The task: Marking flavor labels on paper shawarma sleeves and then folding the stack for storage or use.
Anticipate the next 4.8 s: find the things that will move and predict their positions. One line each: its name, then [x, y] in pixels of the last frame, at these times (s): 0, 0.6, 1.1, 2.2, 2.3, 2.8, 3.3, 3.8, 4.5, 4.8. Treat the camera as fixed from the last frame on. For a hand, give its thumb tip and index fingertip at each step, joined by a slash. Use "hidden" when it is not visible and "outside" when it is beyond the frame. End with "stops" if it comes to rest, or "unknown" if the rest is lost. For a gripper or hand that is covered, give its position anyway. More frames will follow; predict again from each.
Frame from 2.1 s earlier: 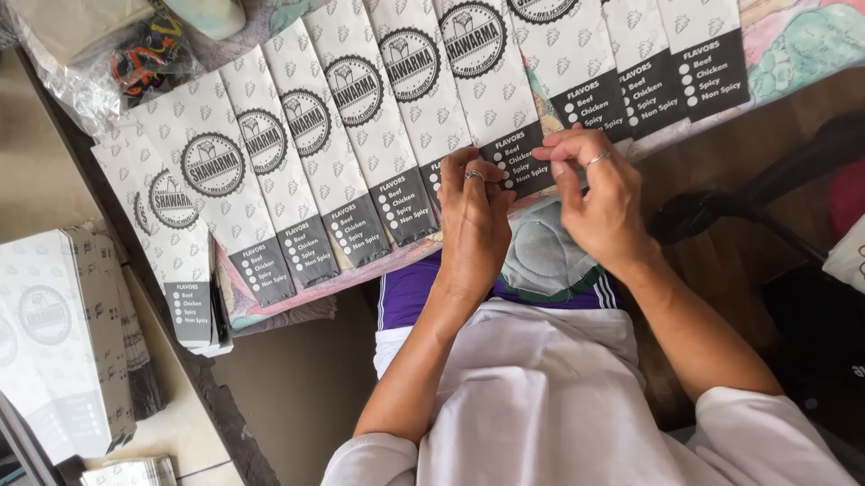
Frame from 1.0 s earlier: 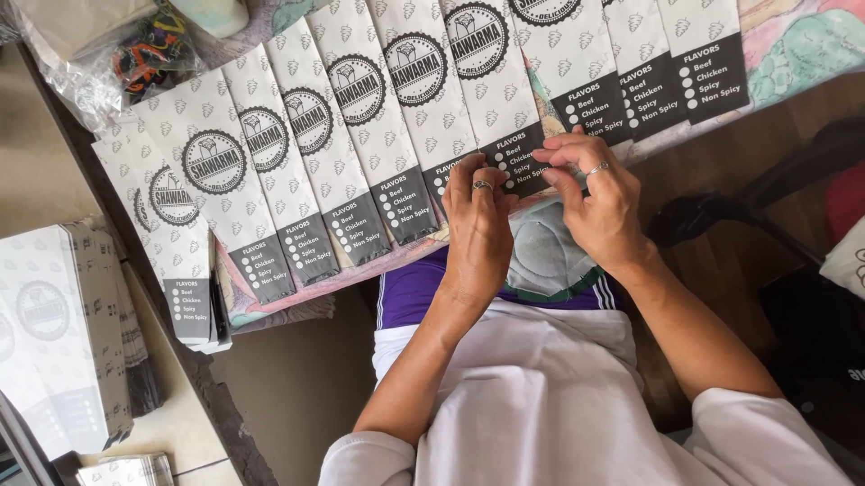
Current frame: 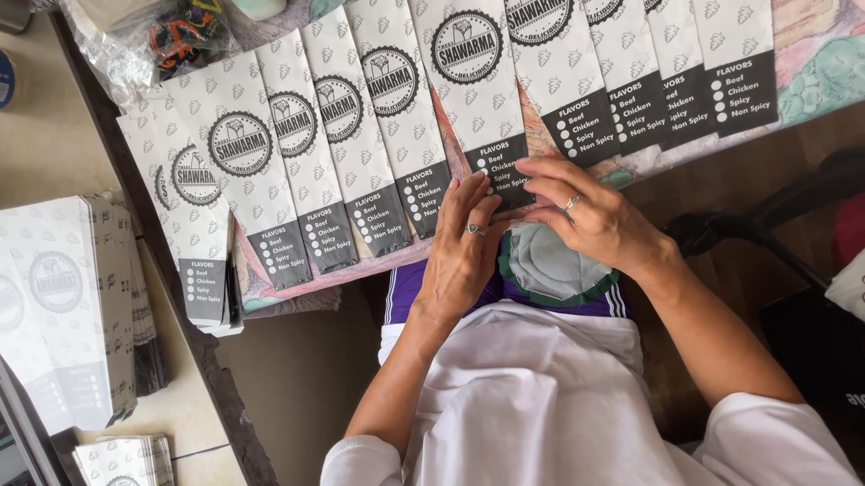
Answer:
white shawarma paper sleeve: [477, 88] [481, 95] [480, 94] [476, 94] [477, 92] [477, 89] [478, 92] [516, 65] [500, 71] [500, 71]
white shawarma paper sleeve: [401, 117] [401, 117] [401, 117] [401, 117] [401, 117] [401, 117] [401, 117] [404, 110] [446, 106] [446, 107]
left hand: [508, 218]/[496, 201] [502, 216]/[498, 215] [500, 208]/[490, 216] [499, 206]/[486, 207] [503, 205]/[487, 213] [506, 210]/[489, 207] [501, 207]/[487, 213] [477, 214]/[454, 184] [473, 233]/[468, 219] [472, 233]/[470, 229]
right hand: [518, 215]/[520, 188] [536, 206]/[535, 203] [529, 192]/[547, 198] [504, 195]/[530, 177] [526, 185]/[538, 178] [532, 179]/[537, 176] [538, 175]/[537, 177] [566, 164]/[553, 150] [498, 218]/[495, 209] [500, 217]/[501, 215]

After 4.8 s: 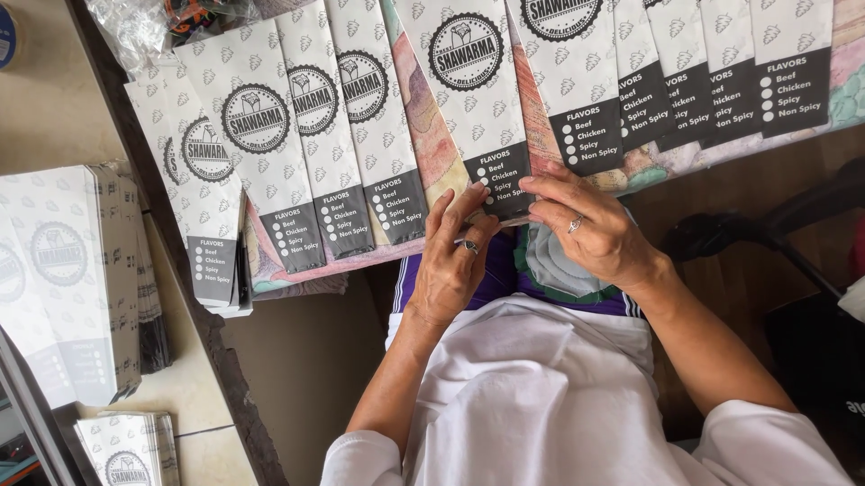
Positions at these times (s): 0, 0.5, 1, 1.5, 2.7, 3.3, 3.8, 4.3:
white shawarma paper sleeve: [477, 92] [478, 90] [479, 87] [475, 90] [467, 96] [504, 81] [519, 62] [519, 62]
white shawarma paper sleeve: [376, 124] [376, 124] [376, 124] [376, 124] [376, 124] [408, 110] [458, 97] [461, 100]
left hand: [496, 226]/[494, 221] [495, 210]/[489, 223] [488, 210]/[479, 208] [503, 209]/[480, 204] [487, 208]/[479, 204] [515, 201]/[466, 159] [486, 237]/[477, 206] [481, 228]/[479, 225]
right hand: [528, 211]/[528, 209] [519, 197]/[530, 203] [517, 190]/[533, 188] [522, 191]/[537, 189] [519, 193]/[532, 190] [547, 185]/[536, 161] [500, 224]/[494, 205] [512, 217]/[510, 212]

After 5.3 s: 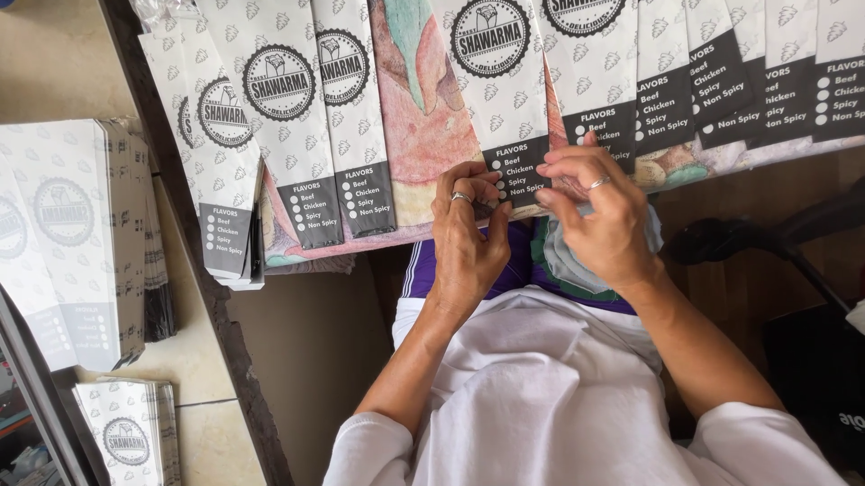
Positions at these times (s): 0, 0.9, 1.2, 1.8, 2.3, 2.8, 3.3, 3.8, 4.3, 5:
white shawarma paper sleeve: [500, 81] [497, 81] [489, 80] [534, 59] stops
white shawarma paper sleeve: [350, 108] [350, 108] [350, 108] [447, 75] [450, 82] [451, 85] [453, 86] [454, 86] [455, 85] [476, 81]
white shawarma paper sleeve: [288, 119] [288, 119] [288, 119] [288, 119] [288, 119] [288, 119] [288, 119] [288, 119] [288, 119] [374, 92]
left hand: [505, 204]/[497, 201] [507, 207]/[497, 193] [489, 211]/[505, 201] [530, 188]/[484, 133] [465, 226]/[462, 208] [459, 220]/[457, 221] [464, 215]/[447, 217] [486, 207]/[452, 197] [456, 208]/[443, 200] [471, 190]/[421, 156]
right hand: [534, 186]/[544, 172] [538, 190]/[543, 177] [530, 193]/[519, 177] [560, 179]/[552, 158] [485, 219]/[480, 205] [489, 212]/[494, 214] [484, 201]/[497, 200] [494, 202]/[497, 195] [481, 200]/[490, 191] [510, 200]/[494, 183]

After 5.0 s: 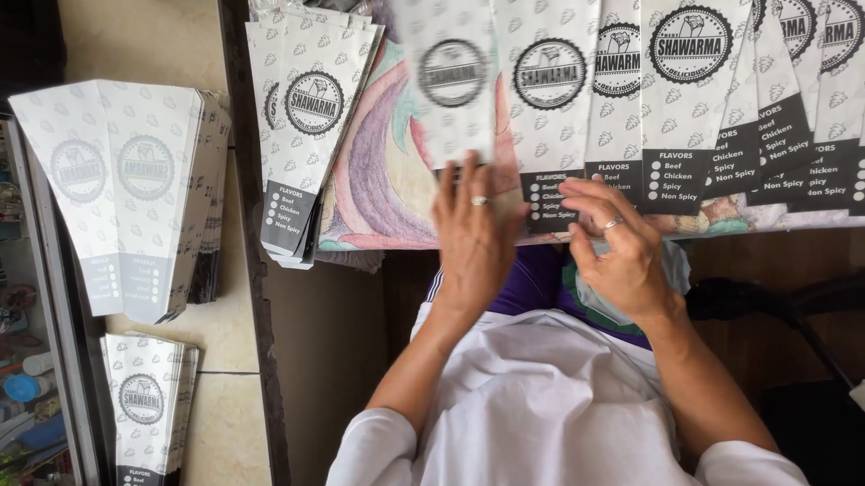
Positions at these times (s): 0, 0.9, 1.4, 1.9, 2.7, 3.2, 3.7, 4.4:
white shawarma paper sleeve: [549, 111] [583, 102] stops
white shawarma paper sleeve: [456, 105] [504, 116] [505, 115] [503, 115] [507, 113] [510, 112] [515, 106] [518, 101]
left hand: [529, 207]/[490, 169] [498, 242]/[500, 237] [500, 227]/[494, 236] [494, 228]/[486, 223] [489, 220]/[480, 206] [492, 222]/[486, 210] [495, 220]/[492, 209] [569, 182]/[506, 115]
right hand: [569, 221]/[559, 203] [531, 239]/[529, 231] [523, 221]/[537, 230] [529, 218]/[536, 207] [533, 216]/[539, 204] [532, 219]/[539, 206] [534, 214]/[541, 202] [835, 103]/outside

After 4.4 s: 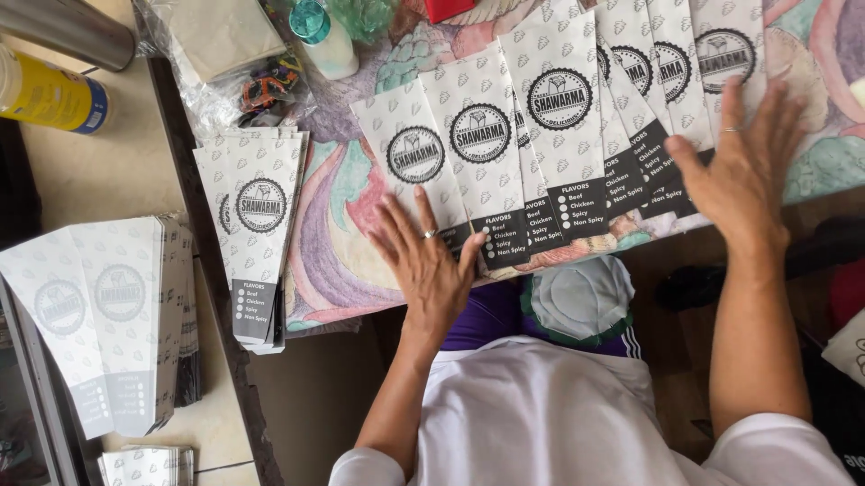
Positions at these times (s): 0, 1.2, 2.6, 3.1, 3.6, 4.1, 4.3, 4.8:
bunch of shawarma paper sleeves: hidden [516, 154] [516, 154] [516, 154] [501, 155] [490, 164] [487, 166] [488, 154]
left hand: [484, 234]/[417, 191] [579, 323]/[580, 275] [550, 309]/[538, 308] [525, 304]/[500, 290] [478, 167]/[460, 182] [472, 177]/[448, 168] [470, 180]/[450, 168] [445, 181]/[427, 164]
right hand: [670, 134]/[742, 73] [581, 315]/[583, 289] [599, 306]/[608, 300] [617, 253]/[629, 224] [528, 143]/[561, 100] [490, 177]/[531, 112] [487, 177]/[553, 99] [504, 176]/[515, 136]

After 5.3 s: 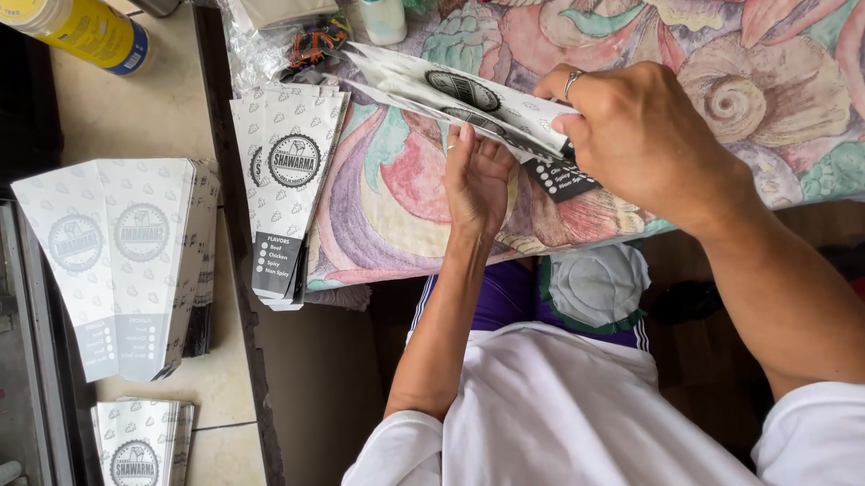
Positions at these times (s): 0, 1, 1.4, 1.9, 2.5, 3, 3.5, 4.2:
bunch of shawarma paper sleeves: [487, 111] [515, 121] [534, 160] [522, 157] [529, 162] stops
left hand: [469, 130]/[467, 125] [480, 125]/[502, 99] [431, 162]/[402, 122] [452, 187]/[424, 150] [466, 185]/[420, 136] [467, 183]/[427, 139] [463, 182]/[432, 149] [470, 185]/[432, 153]
right hand: [565, 123]/[544, 94] [545, 195]/[614, 116] [615, 161]/[650, 122] [594, 152]/[636, 105] [664, 140]/[680, 122] [665, 143]/[663, 134] [644, 154]/[649, 142] [653, 161]/[664, 128]

